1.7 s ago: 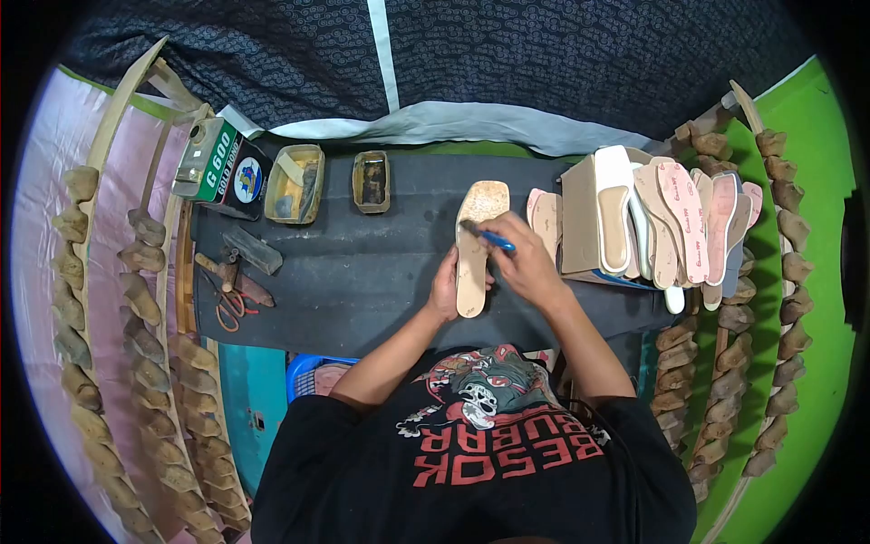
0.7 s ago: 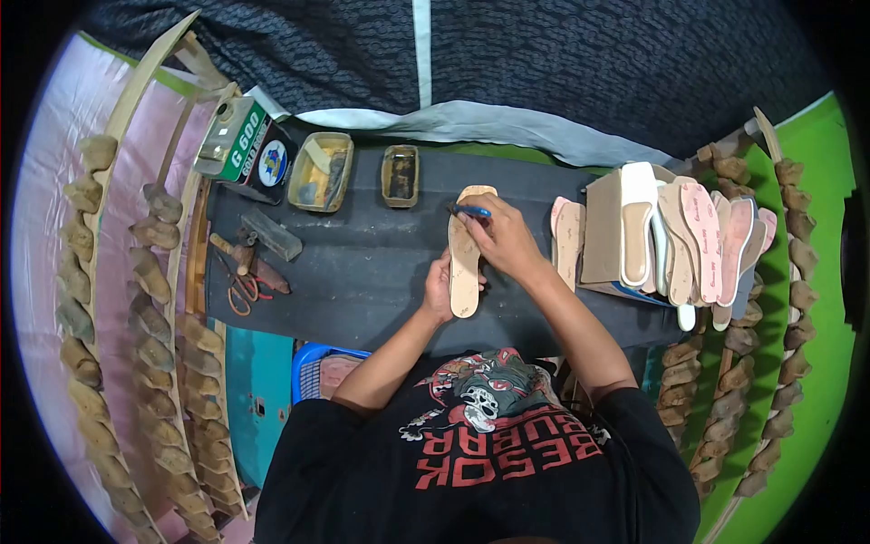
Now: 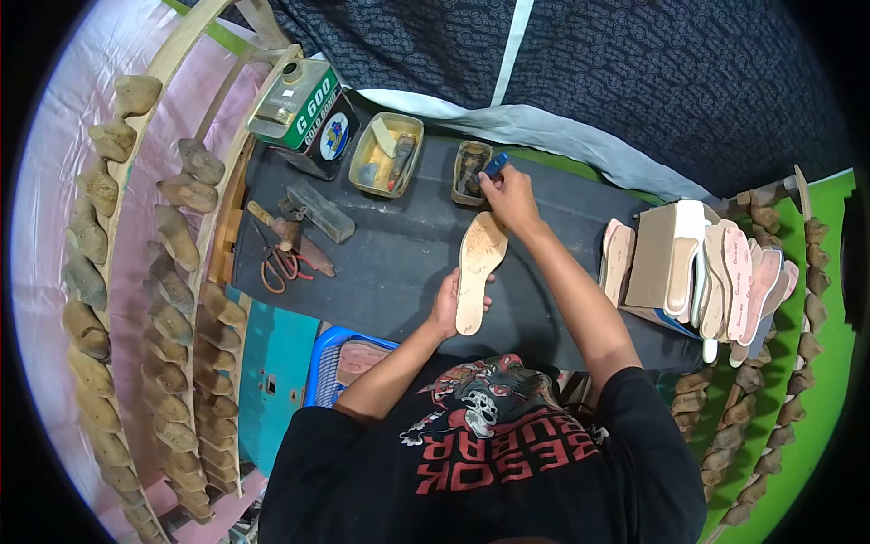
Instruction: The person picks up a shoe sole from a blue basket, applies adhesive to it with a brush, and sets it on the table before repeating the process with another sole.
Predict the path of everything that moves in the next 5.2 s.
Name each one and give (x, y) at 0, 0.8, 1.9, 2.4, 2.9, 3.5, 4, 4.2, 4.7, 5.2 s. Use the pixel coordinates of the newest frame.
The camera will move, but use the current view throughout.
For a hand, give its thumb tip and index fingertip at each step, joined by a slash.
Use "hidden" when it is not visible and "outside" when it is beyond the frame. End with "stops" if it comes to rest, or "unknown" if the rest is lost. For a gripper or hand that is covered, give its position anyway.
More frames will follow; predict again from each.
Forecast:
tan shoe insole: (476, 271) (503, 260) (544, 264) (547, 264) (546, 264) (550, 268) stops
blue-handled glue brush: (489, 171) (545, 237) (594, 264) (596, 264) (588, 277) (576, 296) (568, 309) (588, 285) (588, 273) (583, 284)
left hand: (456, 268)/(485, 265) (483, 252)/(511, 264) (525, 260)/(549, 267) (529, 260)/(550, 267) (528, 259)/(551, 270) (531, 259)/(553, 268) (534, 266)/(553, 270) (535, 270)/(555, 270) (537, 272)/(555, 267) (536, 268)/(554, 259)
right hand: (484, 175)/(492, 177) (539, 239)/(546, 241) (593, 264)/(593, 261) (591, 266)/(592, 262) (583, 278)/(584, 273) (572, 299)/(580, 284) (562, 310)/(570, 297) (579, 287)/(586, 277) (579, 274)/(586, 265) (575, 286)/(582, 277)

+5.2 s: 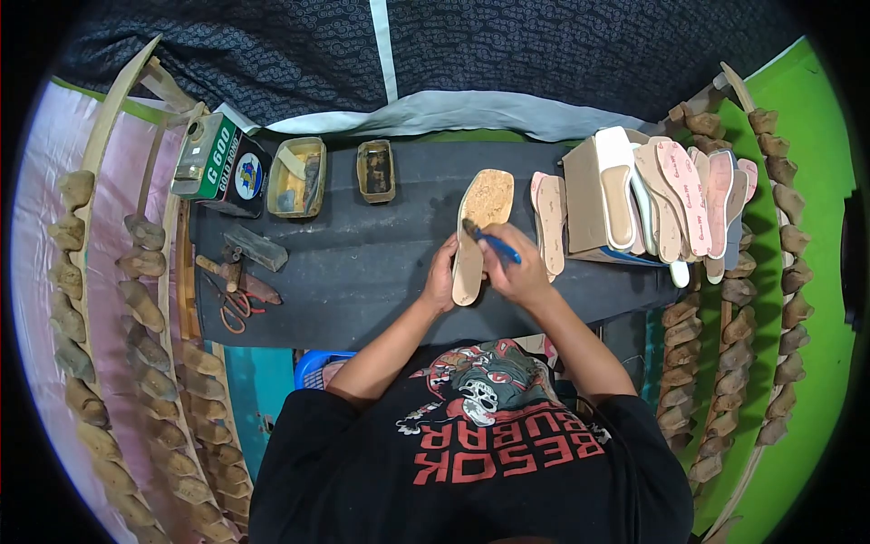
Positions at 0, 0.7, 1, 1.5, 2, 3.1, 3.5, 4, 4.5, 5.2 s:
blue-handled glue brush: (492, 242) (490, 242) (486, 254) (473, 271) (488, 264) (484, 274) (518, 227) (514, 225) (494, 250) (499, 228)
left hand: (453, 241)/(472, 228) (458, 243)/(476, 227) (452, 236)/(467, 217) (444, 237)/(459, 215) (445, 236)/(461, 210) (445, 237)/(460, 213) (459, 245)/(481, 230) (453, 238)/(474, 223) (453, 234)/(476, 221) (455, 236)/(483, 234)
right hand: (484, 247)/(488, 235) (481, 241)/(486, 232) (478, 255)/(481, 244) (482, 276)/(469, 256) (486, 270)/(482, 256) (479, 280)/(479, 270) (511, 229)/(512, 226) (506, 229)/(508, 225) (487, 257)/(489, 250) (487, 234)/(488, 229)

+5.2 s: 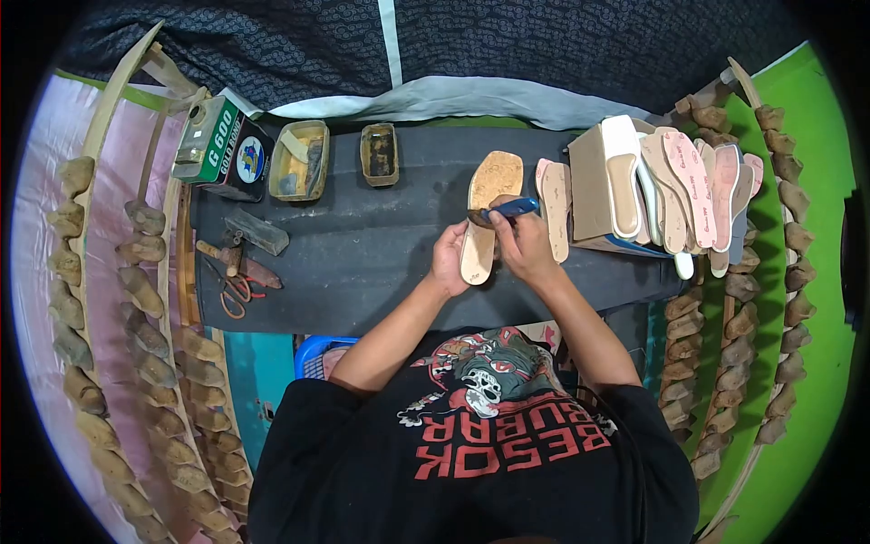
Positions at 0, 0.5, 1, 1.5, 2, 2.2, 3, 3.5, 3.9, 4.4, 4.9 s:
tan shoe insole: (483, 219) (476, 213) (472, 216) (473, 209) (474, 213) (481, 214) (468, 206) (476, 206) (468, 196) (477, 194) (469, 203)
blue-handled glue brush: (504, 211) (499, 228) (487, 258) (487, 244) (491, 235) (503, 212) (477, 246) (502, 212) (501, 251) (526, 229) (512, 221)
left hand: (459, 220)/(488, 218) (454, 218)/(481, 211) (452, 221)/(479, 215) (453, 210)/(483, 206) (457, 214)/(484, 208) (463, 216)/(489, 210) (447, 212)/(476, 206) (454, 212)/(477, 205) (448, 203)/(477, 196) (455, 201)/(484, 193) (447, 211)/(474, 206)
right hand: (493, 216)/(493, 212) (490, 236)/(489, 230) (482, 266)/(481, 257) (480, 245)/(482, 239) (482, 236)/(483, 229) (492, 216)/(492, 212) (471, 252)/(470, 243) (492, 217)/(495, 209) (496, 257)/(496, 247) (519, 233)/(518, 226) (502, 226)/(501, 221)

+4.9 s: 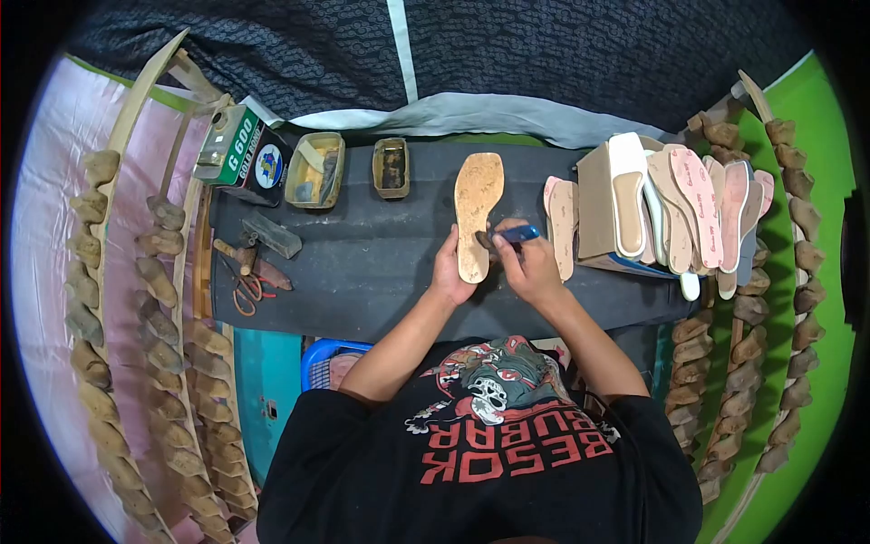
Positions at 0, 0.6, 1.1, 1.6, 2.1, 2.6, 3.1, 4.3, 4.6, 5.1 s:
tan shoe insole: (473, 218) (425, 248) (409, 245) (413, 239) (445, 213) (467, 209) (462, 217) (481, 214) stops
blue-handled glue brush: (508, 235) (422, 169) (402, 166) (425, 154) (473, 242) (495, 245) (494, 254) (518, 237) (510, 239) (505, 236)
left hand: (451, 225)/(478, 221) (409, 257)/(433, 251) (394, 255)/(415, 249) (396, 247)/(421, 240) (428, 217)/(452, 210) (450, 212)/(477, 208) (446, 220)/(472, 216) (461, 219)/(487, 213) stops
right hand: (498, 240)/(498, 235) (413, 174)/(417, 171) (397, 169)/(403, 167) (415, 157)/(415, 157) (466, 249)/(467, 243) (489, 250)/(488, 243) (488, 260)/(489, 257) (511, 242)/(511, 240) (505, 243)/(502, 238) (498, 240)/(496, 234)

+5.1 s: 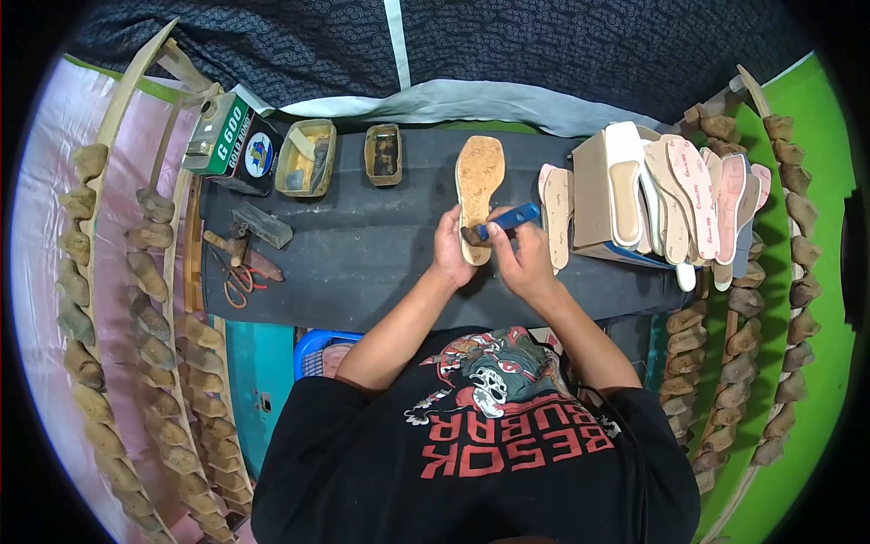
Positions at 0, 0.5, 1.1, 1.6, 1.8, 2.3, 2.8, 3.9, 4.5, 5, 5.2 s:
tan shoe insole: (476, 201) (481, 205) (471, 202) (461, 228) (447, 239) (398, 253) (407, 244) (421, 313) (346, 365) (334, 408) (347, 416)
blue-handled glue brush: (502, 223) (505, 224) (509, 243) (512, 179) (450, 167) (390, 172) stops
left hand: (456, 206)/(484, 200) (461, 206)/(490, 202) (453, 204)/(482, 199) (440, 223)/(469, 222) (428, 234)/(456, 231) (383, 254)/(410, 246) (393, 246)/(421, 240) (419, 329)/(412, 307) (350, 376)/(345, 352) (343, 415)/(336, 405) (358, 420)/(350, 413)
right hand: (494, 227)/(492, 221) (497, 230)/(496, 224) (504, 246)/(503, 240) (507, 178)/(502, 176) (443, 169)/(439, 161) (395, 175)/(377, 166) (438, 159)/(427, 138) (450, 306)/(429, 274) (372, 357)/(341, 330) (345, 400)/(326, 388) (354, 412)/(340, 403)

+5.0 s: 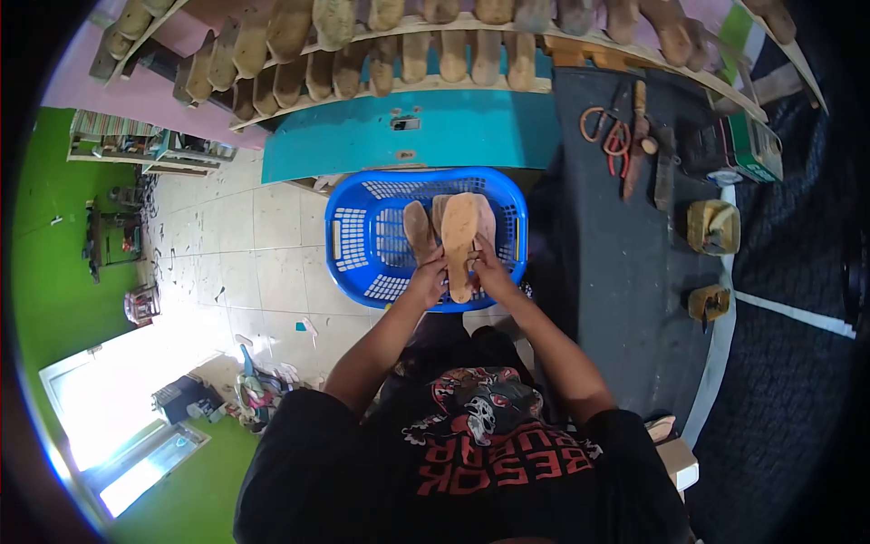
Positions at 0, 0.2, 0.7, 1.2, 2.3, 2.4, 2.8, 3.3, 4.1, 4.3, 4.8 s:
tan shoe insole: (458, 248) (431, 249) (416, 236) (421, 233) (422, 238) (422, 238) (422, 238) hidden hidden hidden hidden
tan shoe insole: (659, 431) (659, 431) (659, 431) (659, 431) (659, 431) (659, 431) (659, 431) (659, 431) (644, 441) (644, 438) (659, 409)
left hand: (448, 257)/(453, 242) (425, 260)/(429, 247) (413, 255)/(410, 253) (434, 259)/(435, 258) (408, 254)/(415, 251) (427, 251)/(436, 248) (604, 273)/(617, 271) (636, 401)/(637, 398) (644, 443)/(641, 429) (651, 436)/(643, 431) (666, 400)/(651, 416)
right hand: (472, 263)/(477, 232) (441, 260)/(443, 236) (430, 262)/(433, 248) (446, 274)/(446, 263) (484, 261)/(484, 248) (498, 265)/(497, 252) (605, 344)/(609, 321) (609, 434)/(620, 434) (614, 447)/(625, 457) (615, 451)/(630, 458) (633, 423)/(643, 427)

